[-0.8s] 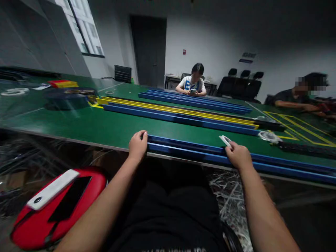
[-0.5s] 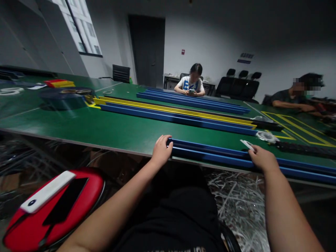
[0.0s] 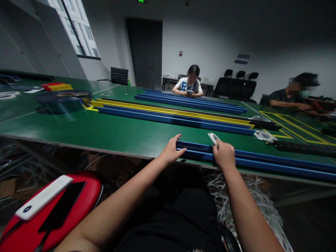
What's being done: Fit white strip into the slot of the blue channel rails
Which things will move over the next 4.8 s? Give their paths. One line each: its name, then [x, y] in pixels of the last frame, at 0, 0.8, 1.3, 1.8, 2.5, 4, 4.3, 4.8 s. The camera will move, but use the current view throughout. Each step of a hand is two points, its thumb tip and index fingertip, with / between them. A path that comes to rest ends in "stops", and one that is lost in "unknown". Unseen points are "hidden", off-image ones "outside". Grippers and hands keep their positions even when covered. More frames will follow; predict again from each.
long blue channel rail: [268, 163] [268, 164] [268, 164] [268, 164] [268, 164] [277, 165] [258, 163] [244, 161]
white tape roll: [214, 140] [191, 143] [213, 143] [217, 144] [222, 146] [216, 149] [221, 145] [230, 159]
left hand: [185, 149]/[182, 135] [177, 143]/[177, 143] [175, 141]/[173, 142] [175, 145]/[175, 146] [175, 145]/[174, 146] [195, 148]/[193, 147] [184, 148]/[183, 146] [170, 146]/[171, 145]
right hand: [216, 146]/[215, 144] [190, 147]/[189, 144] [201, 143]/[203, 142] unknown

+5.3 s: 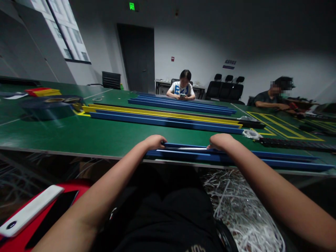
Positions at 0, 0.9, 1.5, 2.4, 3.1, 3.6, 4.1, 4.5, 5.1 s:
long blue channel rail: [231, 157] [231, 157] [231, 157] [216, 155] [192, 153] [193, 153] [193, 153] [193, 153] [168, 150]
white tape roll: [222, 146] [222, 149] [223, 150] [199, 150] [211, 149] [213, 145] [214, 146] [213, 147] [194, 145]
left hand: [165, 147]/[166, 145] [165, 148]/[166, 145] [182, 150]/[183, 147] [176, 151]/[175, 148] [155, 148]/[153, 146] [155, 148]/[154, 146] [175, 150]/[177, 146] [188, 150]/[187, 149] [162, 148]/[159, 147]

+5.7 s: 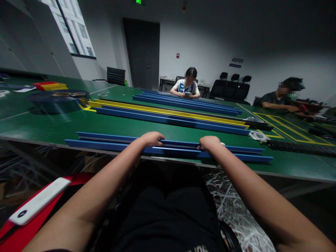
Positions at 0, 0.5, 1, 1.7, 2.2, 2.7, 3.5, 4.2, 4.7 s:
long blue channel rail: [170, 149] [170, 149] [170, 149] [139, 146] [136, 146] [135, 145] [135, 145] [117, 145] [121, 146]
white tape roll: [217, 145] [217, 147] [217, 147] [219, 148] [218, 146] [221, 145] [221, 147] [222, 152] [224, 149]
left hand: [164, 145]/[162, 144] [167, 146]/[168, 144] [193, 148]/[193, 147] [165, 146]/[163, 145] [157, 145]/[156, 144] [158, 145]/[157, 144] [188, 147]/[188, 144] [169, 147]/[167, 145] [169, 147]/[168, 145]
right hand: [197, 150]/[203, 147] [201, 148]/[201, 146] [201, 146]/[202, 146] [205, 145]/[208, 145] [202, 149]/[207, 143] [203, 150]/[205, 146] [205, 146]/[206, 146] [206, 148]/[206, 144] [209, 150]/[209, 150]

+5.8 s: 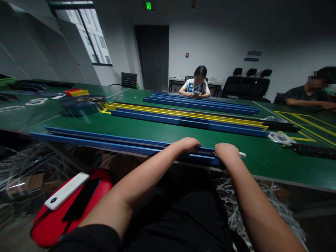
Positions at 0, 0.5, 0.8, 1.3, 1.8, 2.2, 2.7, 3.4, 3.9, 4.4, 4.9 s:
long blue channel rail: [132, 146] [116, 145] [111, 144] [108, 143] [112, 143] stops
white tape roll: [237, 154] [214, 156] [222, 157] [224, 155] [221, 152] [221, 154] [225, 156] [222, 154] stops
left hand: [197, 152]/[197, 150] [173, 149]/[175, 146] [174, 149]/[175, 147] [174, 149]/[174, 147] [174, 149]/[175, 146] [183, 152]/[185, 147] [197, 153]/[198, 151] [197, 154]/[198, 152] [197, 154]/[198, 152] [198, 154]/[198, 152] [201, 154]/[197, 151]
right hand: [217, 152]/[217, 152] [197, 151]/[199, 149] [209, 153]/[213, 149] [208, 152]/[214, 152] [207, 154]/[210, 149] [208, 154]/[212, 151] [204, 153]/[205, 152] [204, 151]/[205, 151] [204, 151]/[205, 151] [205, 144]/[204, 144] [207, 141]/[207, 141]

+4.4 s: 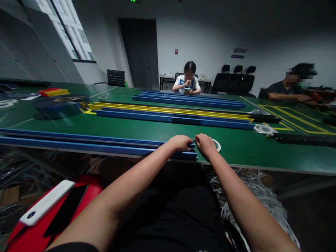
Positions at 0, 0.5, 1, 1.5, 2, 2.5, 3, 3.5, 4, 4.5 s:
long blue channel rail: [97, 145] [97, 145] [97, 145] [100, 144] [94, 143] [142, 146] [174, 150] [180, 149] [206, 152] [207, 151]
white tape roll: [213, 146] [214, 146] [214, 146] [208, 143] [188, 133] [201, 138] [227, 140] [232, 138] [212, 140] [213, 141]
left hand: [189, 150]/[190, 147] [193, 149]/[189, 147] [173, 148]/[174, 141] [122, 138]/[120, 140] [126, 137]/[122, 142] [170, 138]/[164, 143] [154, 137]/[153, 135] [134, 137]/[131, 139] [170, 142]/[165, 140] [139, 132]/[136, 135]
right hand: [196, 140]/[196, 139] [198, 136]/[198, 137] [200, 138]/[203, 140] [201, 141]/[201, 136] [182, 134]/[181, 132] [189, 140]/[189, 139] [222, 141]/[221, 143] [227, 141]/[224, 139] [206, 140]/[209, 133] [208, 140]/[210, 141]

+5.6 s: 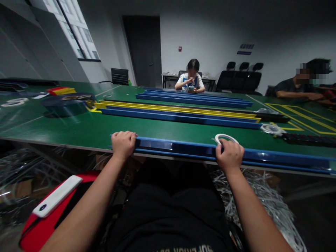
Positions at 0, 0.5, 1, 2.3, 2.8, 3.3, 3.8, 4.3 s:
long blue channel rail: [211, 152] [212, 151] [231, 153] [253, 154] [257, 154] stops
white tape roll: [226, 141] [218, 141] [230, 143] [193, 132] stops
left hand: [135, 135]/[137, 137] [141, 131]/[138, 136] [157, 130]/[151, 139] [151, 140]/[151, 133] [160, 144]/[160, 136] [160, 147]/[163, 140] stops
right hand: [219, 146]/[220, 140] [216, 140]/[216, 140] [229, 142]/[231, 146] [225, 139]/[226, 144] [214, 141]/[213, 141] stops

